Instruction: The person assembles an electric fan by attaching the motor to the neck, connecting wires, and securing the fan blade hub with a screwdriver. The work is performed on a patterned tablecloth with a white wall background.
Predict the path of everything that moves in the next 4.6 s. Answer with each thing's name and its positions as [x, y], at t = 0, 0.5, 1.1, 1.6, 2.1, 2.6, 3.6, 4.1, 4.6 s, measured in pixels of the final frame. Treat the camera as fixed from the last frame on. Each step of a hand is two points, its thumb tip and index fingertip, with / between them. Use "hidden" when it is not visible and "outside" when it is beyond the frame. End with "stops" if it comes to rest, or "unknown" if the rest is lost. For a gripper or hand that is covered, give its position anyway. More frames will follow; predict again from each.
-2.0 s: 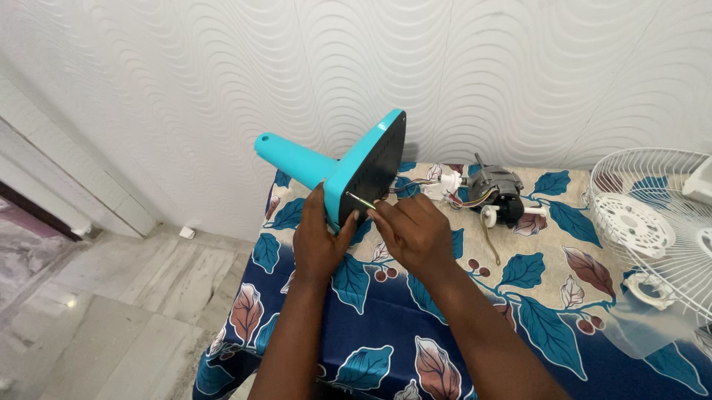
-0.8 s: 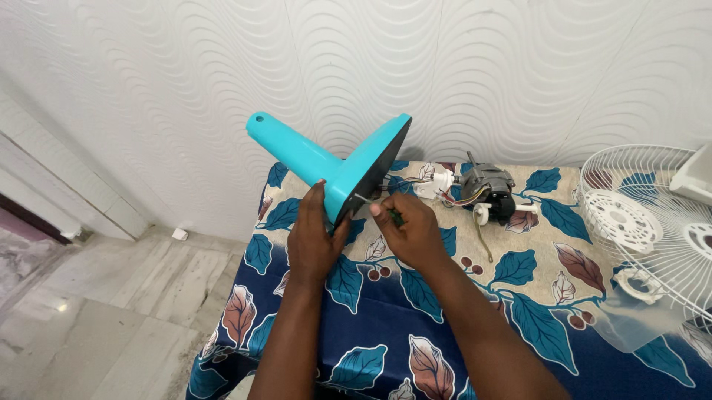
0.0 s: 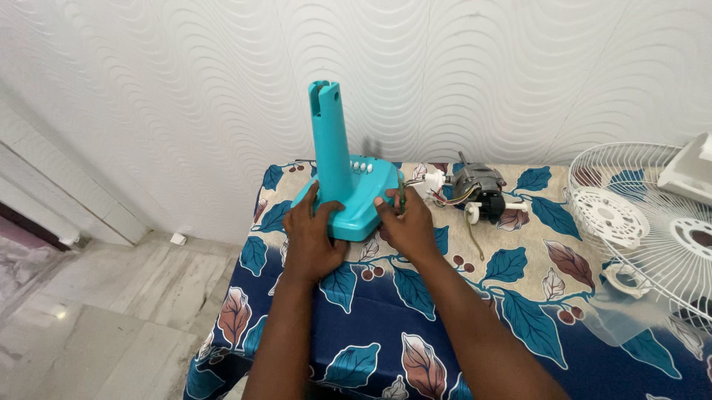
turquoise fan base with neck: [339, 181] [345, 180] [316, 155] [309, 154] [331, 160] [335, 168] [322, 186] [309, 188] [315, 185]
green-handled screwdriver: [400, 197] [404, 196] [419, 191] [472, 180] [440, 183] [435, 185] [440, 194] [440, 194] [433, 193]
left hand: [341, 238]/[340, 206] [356, 192]/[318, 163] [334, 183]/[320, 144] [340, 162]/[346, 140] [360, 174]/[367, 154] [389, 194]/[376, 170] [362, 193]/[325, 207] [346, 183]/[337, 183] [353, 183]/[329, 179]
right hand: [375, 200]/[389, 194] [384, 204]/[393, 199] [398, 190]/[407, 202] [464, 169]/[449, 182] [430, 187]/[439, 167] [430, 194]/[438, 170] [424, 199]/[442, 194] [425, 205]/[441, 192] [430, 208]/[438, 178]

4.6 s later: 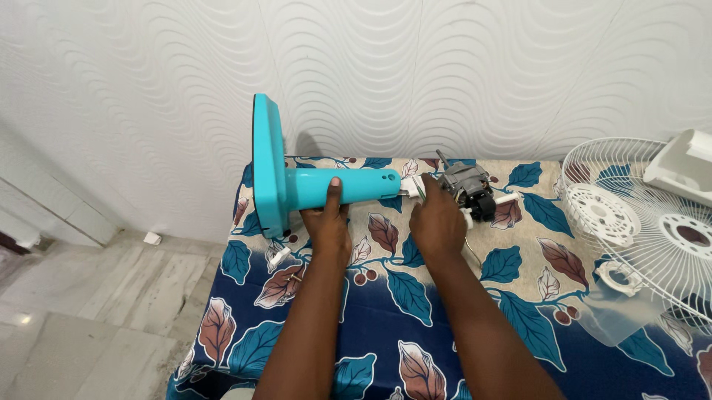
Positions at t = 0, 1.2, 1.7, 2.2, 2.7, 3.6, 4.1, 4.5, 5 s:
green-handled screwdriver: [421, 190] [423, 193] [428, 191] [428, 191] [444, 186] [445, 186] [437, 187] [427, 190] [431, 187]
left hand: [337, 182]/[312, 177] [334, 177]/[312, 173] [338, 177]/[317, 171] [339, 178]/[320, 171] [338, 178]/[329, 171] [339, 180]/[324, 171] [331, 181]/[314, 172] stops
right hand: [418, 206]/[426, 175] [415, 203]/[428, 185] [417, 199]/[429, 184] [418, 199]/[430, 179] [430, 188]/[439, 184] [429, 190]/[437, 186] [425, 191]/[433, 189] [418, 196]/[427, 185] [422, 194]/[429, 184]

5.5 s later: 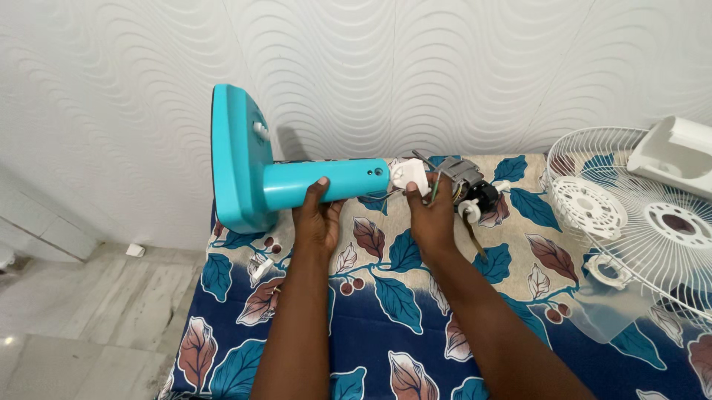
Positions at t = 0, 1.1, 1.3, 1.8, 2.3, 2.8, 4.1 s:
turquoise fan base with neck: [271, 180] [273, 180] [275, 177] [274, 177] [286, 175] stops
left hand: [323, 181]/[314, 171] [333, 186]/[320, 172] [334, 181]/[326, 174] [333, 173]/[327, 175] [343, 176]/[341, 179] [343, 182]/[330, 173] [345, 184]/[333, 172]
right hand: [408, 180]/[419, 174] [402, 187]/[409, 181] [401, 188]/[411, 183] [401, 189]/[409, 177] [402, 184]/[412, 172] [399, 195]/[416, 181] [397, 198]/[415, 185]

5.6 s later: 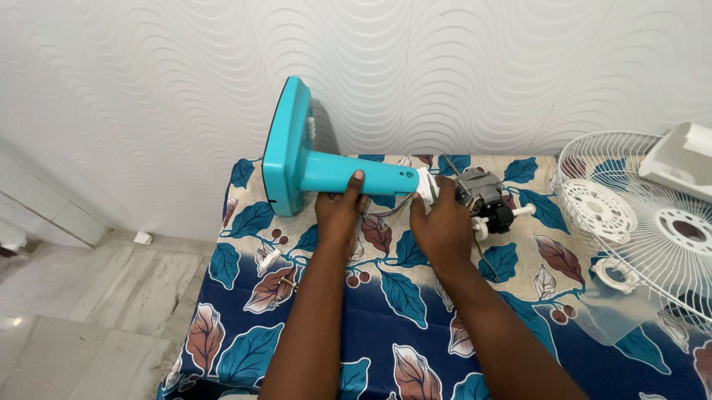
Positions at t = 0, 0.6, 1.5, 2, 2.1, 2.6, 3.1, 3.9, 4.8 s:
green-handled screwdriver: [433, 192] [384, 222] [394, 242] [400, 253] stops
long metal bolt: [288, 281] [288, 281] [288, 281] [286, 278] [286, 279] [324, 208] [404, 174] [399, 187] [398, 186]
left hand: [360, 172]/[351, 172] [357, 175]/[342, 167] [357, 173]/[350, 169] [353, 175]/[345, 170] [353, 177]/[343, 169] [358, 180]/[350, 171] [359, 176]/[356, 173] [398, 192]/[396, 179] [393, 188]/[394, 183]
right hand: [416, 199]/[438, 180] [380, 225]/[394, 224] [303, 261]/[303, 249] [295, 287]/[291, 277] [297, 287]/[295, 279] [322, 220]/[319, 199] [400, 178]/[404, 165] [406, 180]/[403, 179] [405, 185]/[401, 171]

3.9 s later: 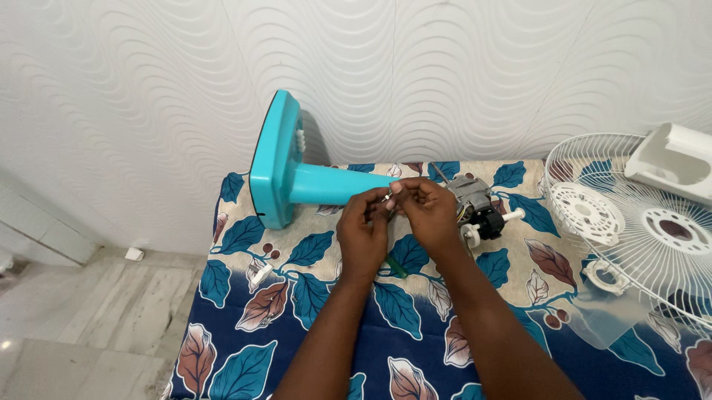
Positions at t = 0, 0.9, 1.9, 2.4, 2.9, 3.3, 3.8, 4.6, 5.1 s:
left hand: [387, 202]/[385, 189] [382, 198]/[384, 193] [378, 196]/[382, 199] [375, 194]/[374, 192] [376, 196]/[381, 198] [379, 197]/[382, 195] [380, 195]/[384, 199] [384, 196]/[387, 204] [362, 191]/[381, 214]

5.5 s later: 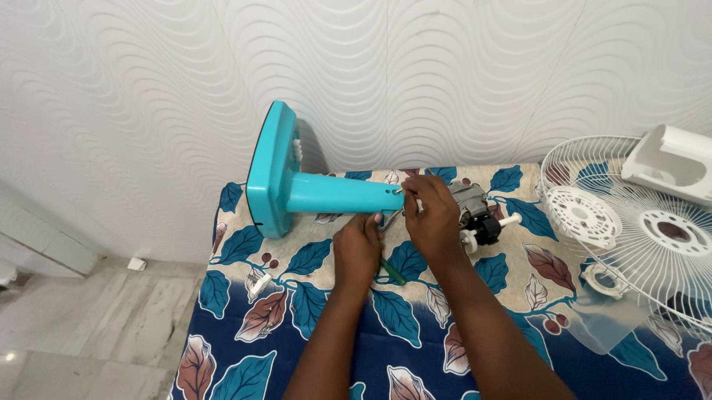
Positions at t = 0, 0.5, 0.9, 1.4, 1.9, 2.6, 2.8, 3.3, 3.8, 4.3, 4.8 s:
green-handled screwdriver: [392, 270] [392, 270] [392, 270] [392, 270] [392, 270] [392, 270] [392, 270] [392, 270] [402, 225] [414, 159] [412, 162]
left hand: [376, 212]/[376, 223] [359, 218]/[362, 217] [383, 203]/[385, 203] [380, 211]/[381, 207] [390, 205]/[389, 206] [374, 188]/[386, 201] [377, 187]/[382, 201] [378, 190]/[382, 200] [380, 192]/[383, 201] [387, 193]/[390, 202] [387, 193]/[391, 201]
right hand: [407, 193]/[405, 182] [400, 197]/[395, 186] [400, 196]/[397, 187] [400, 196]/[397, 186] [399, 197]/[396, 189] [401, 198]/[398, 189] [400, 197]/[397, 188] [394, 224]/[402, 221] [399, 240]/[401, 230] [417, 160]/[415, 148] [412, 169]/[413, 145]

